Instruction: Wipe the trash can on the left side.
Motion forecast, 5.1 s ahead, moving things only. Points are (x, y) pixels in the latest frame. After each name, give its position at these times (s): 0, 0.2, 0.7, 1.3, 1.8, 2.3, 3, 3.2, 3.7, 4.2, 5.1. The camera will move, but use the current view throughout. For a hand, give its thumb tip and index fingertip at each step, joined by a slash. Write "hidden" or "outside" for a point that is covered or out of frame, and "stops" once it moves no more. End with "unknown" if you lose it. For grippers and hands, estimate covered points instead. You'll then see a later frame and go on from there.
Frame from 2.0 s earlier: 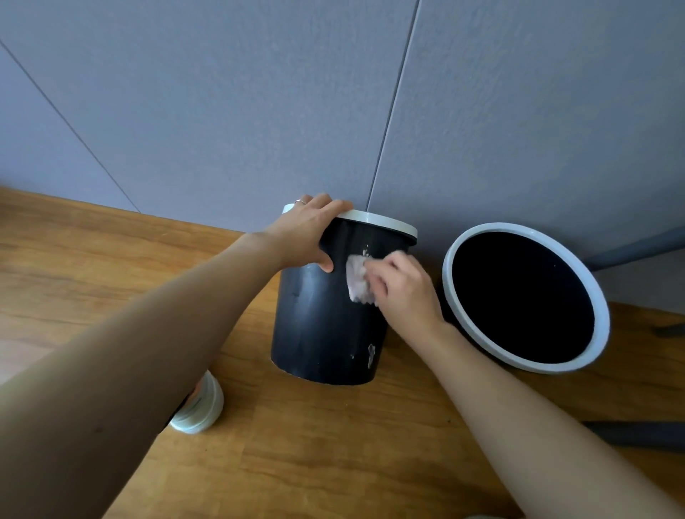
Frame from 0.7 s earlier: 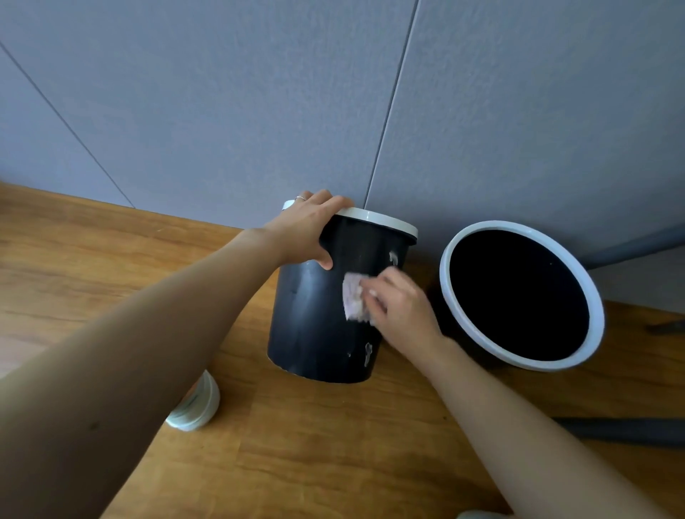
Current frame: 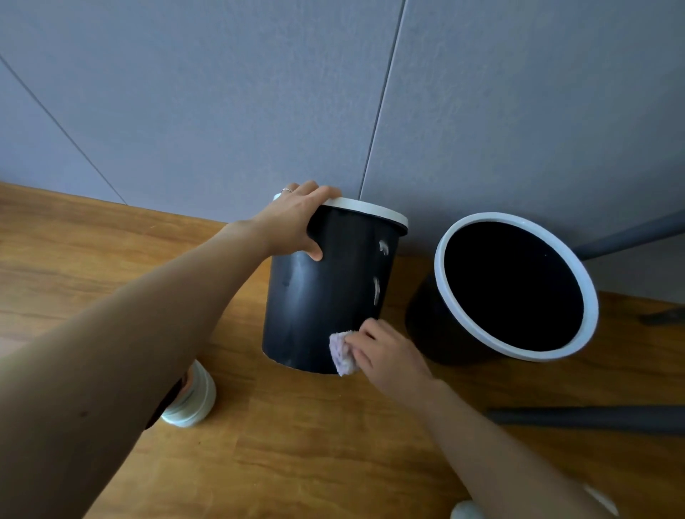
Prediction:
pink and white striped rag: (342, 353) (353, 301) (344, 363) (357, 340) (365, 334) (360, 338) (360, 315) (368, 291) (371, 259) (372, 249) (365, 266)
left hand: (320, 258)/(336, 198) (318, 258)/(333, 197) (317, 254)/(342, 197) (347, 259)/(361, 194) (328, 255)/(345, 198) (325, 253)/(344, 194) (323, 256)/(343, 198) stops
right hand: (357, 358)/(351, 353) (369, 299)/(364, 291) (360, 360)/(354, 360) (364, 343)/(367, 327) (371, 331)/(370, 321) (358, 336)/(370, 327) (364, 306)/(369, 303) (374, 284)/(379, 281) (377, 252)/(383, 252) (380, 240)/(386, 244) (370, 259)/(375, 253)

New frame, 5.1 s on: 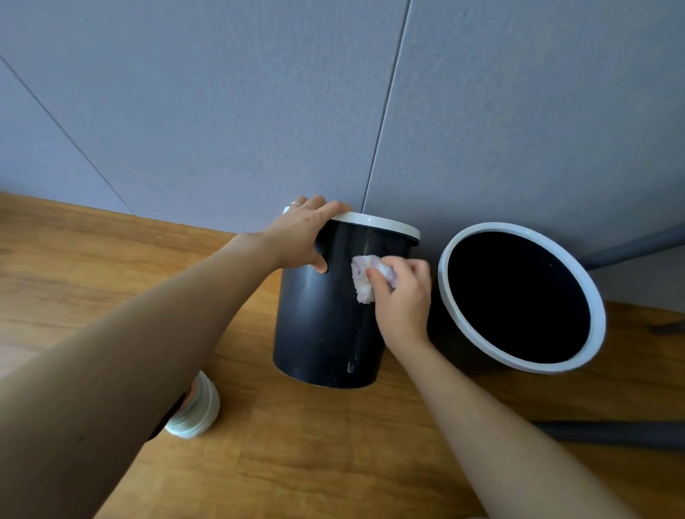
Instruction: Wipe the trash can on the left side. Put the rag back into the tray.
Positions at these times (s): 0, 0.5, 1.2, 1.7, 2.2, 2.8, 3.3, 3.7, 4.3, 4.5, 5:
black trash can with white rim: (338, 299) (339, 300) (340, 298) (340, 297) (343, 296) (339, 295) (341, 298) (338, 306) (350, 320) (354, 324) (358, 312)
pink and white striped rag: (368, 277) (370, 282) (365, 300) (352, 378) (348, 392) (354, 389) (351, 406) (385, 361) (434, 289) (432, 295) (432, 308)
left hand: (325, 269)/(347, 211) (326, 269)/(348, 211) (326, 268)/(346, 209) (324, 265)/(345, 209) (327, 265)/(347, 209) (327, 265)/(344, 207) (331, 267)/(349, 210) (335, 251)/(332, 224) (338, 318)/(335, 299) (336, 333)/(333, 321) (330, 354)/(326, 348)
right hand: (374, 270)/(378, 264) (374, 276)/(381, 269) (372, 289)/(376, 290) (354, 368)/(360, 365) (349, 383)/(355, 380) (357, 378)/(362, 376) (352, 393)/(356, 394) (390, 349)/(396, 357) (446, 268)/(457, 282) (442, 271)/(455, 285) (437, 282)/(454, 294)

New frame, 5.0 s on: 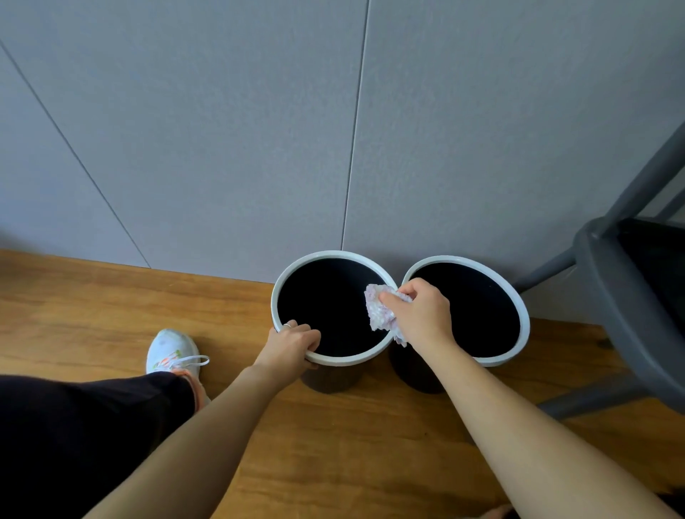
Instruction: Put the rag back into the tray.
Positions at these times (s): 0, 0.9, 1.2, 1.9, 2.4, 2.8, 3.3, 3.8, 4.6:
pink and white striped rag: (384, 310) (409, 207) (450, 112) outside outside outside outside outside outside
left hand: (315, 360)/(311, 352) (394, 190)/(398, 181) (424, 41)/(421, 46) outside outside outside (551, 14)/outside outside (679, 271)/(684, 232)
right hand: (386, 292)/(398, 299) (411, 193)/(414, 186) (480, 76)/(480, 81) outside outside (586, 7)/outside (668, 56)/outside outside outside

